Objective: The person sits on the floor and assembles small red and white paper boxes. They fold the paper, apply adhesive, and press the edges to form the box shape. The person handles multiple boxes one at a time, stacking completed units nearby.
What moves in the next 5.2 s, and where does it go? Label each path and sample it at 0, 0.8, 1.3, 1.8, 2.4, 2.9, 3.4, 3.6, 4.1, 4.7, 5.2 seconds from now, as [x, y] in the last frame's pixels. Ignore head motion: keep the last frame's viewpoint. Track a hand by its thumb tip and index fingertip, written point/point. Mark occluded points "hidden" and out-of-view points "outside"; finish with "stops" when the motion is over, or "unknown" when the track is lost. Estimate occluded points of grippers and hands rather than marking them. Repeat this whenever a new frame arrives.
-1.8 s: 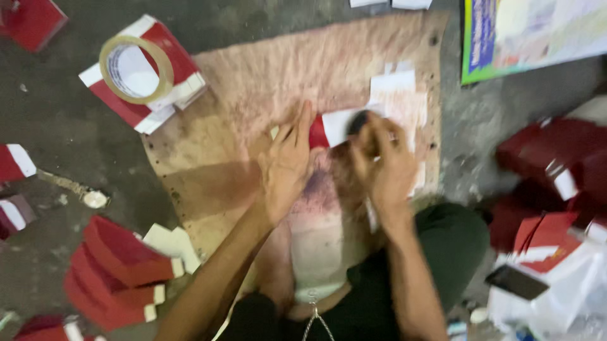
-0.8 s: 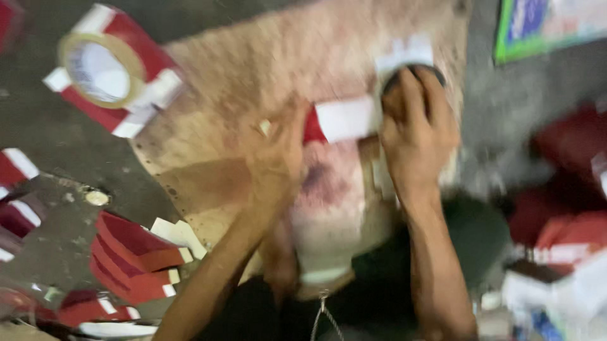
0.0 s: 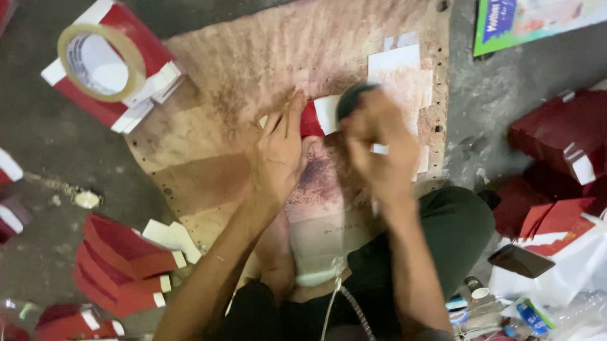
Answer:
round black brush with wooden handle: [362, 109] [390, 90] [360, 133] [378, 91] [374, 106] [336, 125] hidden hidden hidden hidden hidden
stack of red and white paper box blanks: [315, 117] [318, 118] [317, 118] [317, 123] [310, 112] [300, 125] [335, 124] [335, 132] [349, 130] [356, 119] [309, 209]
stack of red and white paper box blanks: hidden hidden hidden hidden hidden hidden hidden [311, 105] [247, 83] stops
left hand: [317, 139]/[298, 93] [316, 142]/[296, 98] [313, 137]/[299, 94] [315, 141]/[300, 94] [309, 138]/[287, 98] [313, 146]/[294, 108] [321, 132]/[317, 111] [322, 130]/[316, 101] [332, 138]/[344, 100] [331, 123]/[334, 111] [298, 211]/[293, 186]
right hand: [364, 106]/[399, 77] [378, 111]/[398, 84] [348, 134]/[367, 109] [359, 84]/[392, 53] [361, 112]/[392, 89] [334, 142]/[352, 119] [442, 99]/[511, 57] [328, 153]/[397, 88] [360, 154]/[388, 103] [368, 175]/[377, 158] [315, 206]/[324, 209]

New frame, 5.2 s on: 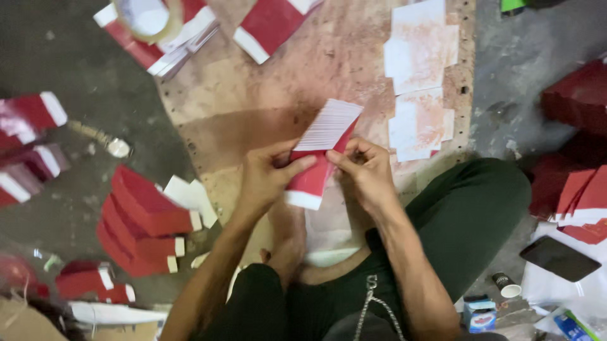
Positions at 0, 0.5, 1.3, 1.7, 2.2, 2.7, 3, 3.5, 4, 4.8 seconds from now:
stack of red and white paper box blanks: [321, 154] [309, 142] [298, 157] [299, 151] [297, 148] [296, 151] [292, 150] [295, 149] [292, 153] [292, 147]
left hand: [309, 155]/[306, 132] [275, 157]/[288, 128] [286, 180]/[287, 148] [291, 179]/[288, 148] [293, 181]/[290, 149] [295, 183]/[292, 150] [299, 182]/[294, 150] [298, 180]/[292, 149] [296, 181]/[289, 150] [296, 182]/[287, 148]
right hand: [326, 150]/[336, 154] [300, 153]/[309, 156] [319, 132]/[328, 116] [316, 136]/[323, 123] [317, 135]/[323, 123] [314, 135]/[321, 123] [316, 136]/[325, 124] [317, 136]/[322, 124] [308, 140]/[317, 123] [311, 137]/[316, 124]

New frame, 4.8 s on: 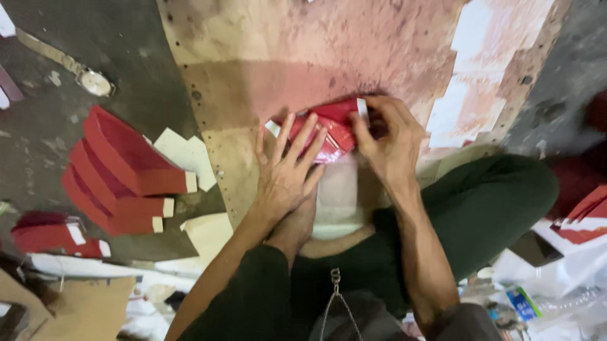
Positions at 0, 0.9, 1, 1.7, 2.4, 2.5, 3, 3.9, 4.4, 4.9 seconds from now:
stack of red and white paper box blanks: [327, 130] [326, 123] [324, 137] [321, 130] [323, 123] [324, 128] [321, 136] [314, 132] [317, 124] [319, 132]
left hand: [323, 169]/[321, 131] [323, 167]/[318, 127] [323, 165]/[318, 126] [320, 163]/[315, 126] [318, 163]/[313, 127] [319, 163]/[313, 127] [316, 162]/[311, 129] [310, 164]/[306, 128] [304, 159]/[305, 130] [306, 161]/[305, 129]
right hand: [352, 122]/[361, 108] [352, 118]/[359, 105] [349, 119]/[358, 104] [343, 120]/[353, 105] [337, 120]/[350, 104] [343, 118]/[350, 105] [337, 122]/[348, 107] [324, 131]/[343, 114] [332, 123]/[341, 106] [322, 130]/[334, 115]

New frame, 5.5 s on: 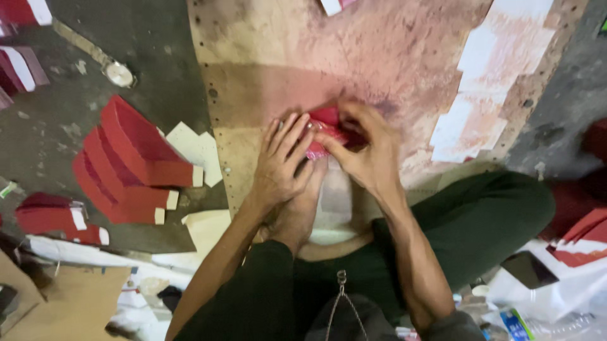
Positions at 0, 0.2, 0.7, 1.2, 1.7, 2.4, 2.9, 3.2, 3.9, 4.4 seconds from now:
left hand: [312, 163]/[313, 131] [312, 164]/[313, 132] [314, 165]/[313, 130] [314, 163]/[311, 130] [313, 164]/[307, 131] [314, 164]/[306, 130] [313, 163]/[304, 131] [313, 165]/[305, 131] [310, 162]/[300, 129] [311, 161]/[300, 132]
right hand: [334, 129]/[349, 112] [336, 128]/[348, 113] [338, 127]/[349, 111] [339, 125]/[348, 110] [336, 129]/[342, 113] [333, 127]/[343, 109] [332, 128]/[340, 109] [318, 140]/[328, 123] [315, 138]/[327, 122] [325, 128]/[335, 109]

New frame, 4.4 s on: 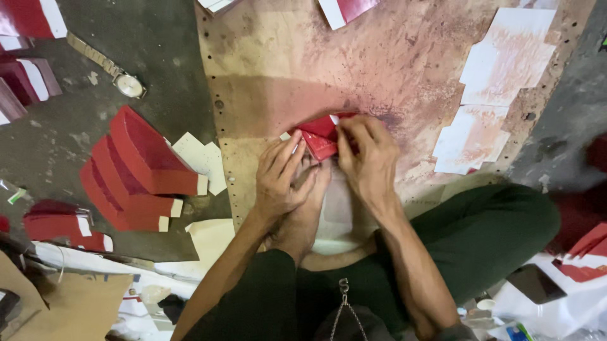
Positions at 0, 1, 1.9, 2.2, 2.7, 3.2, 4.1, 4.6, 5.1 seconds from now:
stack of red and white paper box blanks: [324, 134] [331, 131] [343, 112] [344, 115] [339, 111] [371, 134] [381, 118] stops
stack of red and white paper box blanks: [346, 11] [346, 11] [346, 11] [346, 11] [346, 11] [346, 11] outside outside outside
left hand: [312, 165]/[300, 136] [310, 161]/[303, 134] [332, 157]/[331, 121] [335, 178]/[337, 127] [333, 180]/[337, 123] [368, 202]/[388, 147] outside unknown
right hand: [326, 134]/[336, 114] [321, 137]/[334, 114] [338, 144]/[339, 122] [358, 130]/[376, 118] [358, 130]/[367, 115] [475, 154]/[499, 141] [545, 151]/[554, 144] [501, 118]/[504, 111] [456, 116]/[462, 120]

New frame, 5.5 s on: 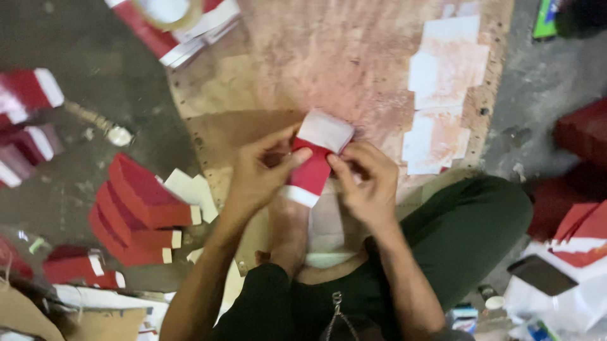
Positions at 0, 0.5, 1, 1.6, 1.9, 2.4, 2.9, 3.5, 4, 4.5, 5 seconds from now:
stack of red and white paper box blanks: [315, 157] [307, 181] [316, 151] [326, 169] [323, 164] [316, 156] [319, 151] [314, 157] [315, 163] [316, 163] [314, 155]
left hand: [305, 157]/[303, 130] [297, 192]/[298, 175] [300, 152]/[314, 132] [301, 182]/[311, 163] [299, 187]/[307, 164] [301, 186]/[306, 159] [304, 185]/[307, 159] [304, 186]/[305, 158] stops
right hand: [331, 160]/[330, 150] [316, 187]/[330, 194] [331, 177]/[348, 172] [367, 168]/[369, 152] [339, 153]/[350, 140] [335, 155]/[344, 143] [336, 151]/[347, 140] [334, 151]/[342, 139] [324, 160]/[331, 145] [327, 161]/[344, 145] [320, 160]/[334, 145]

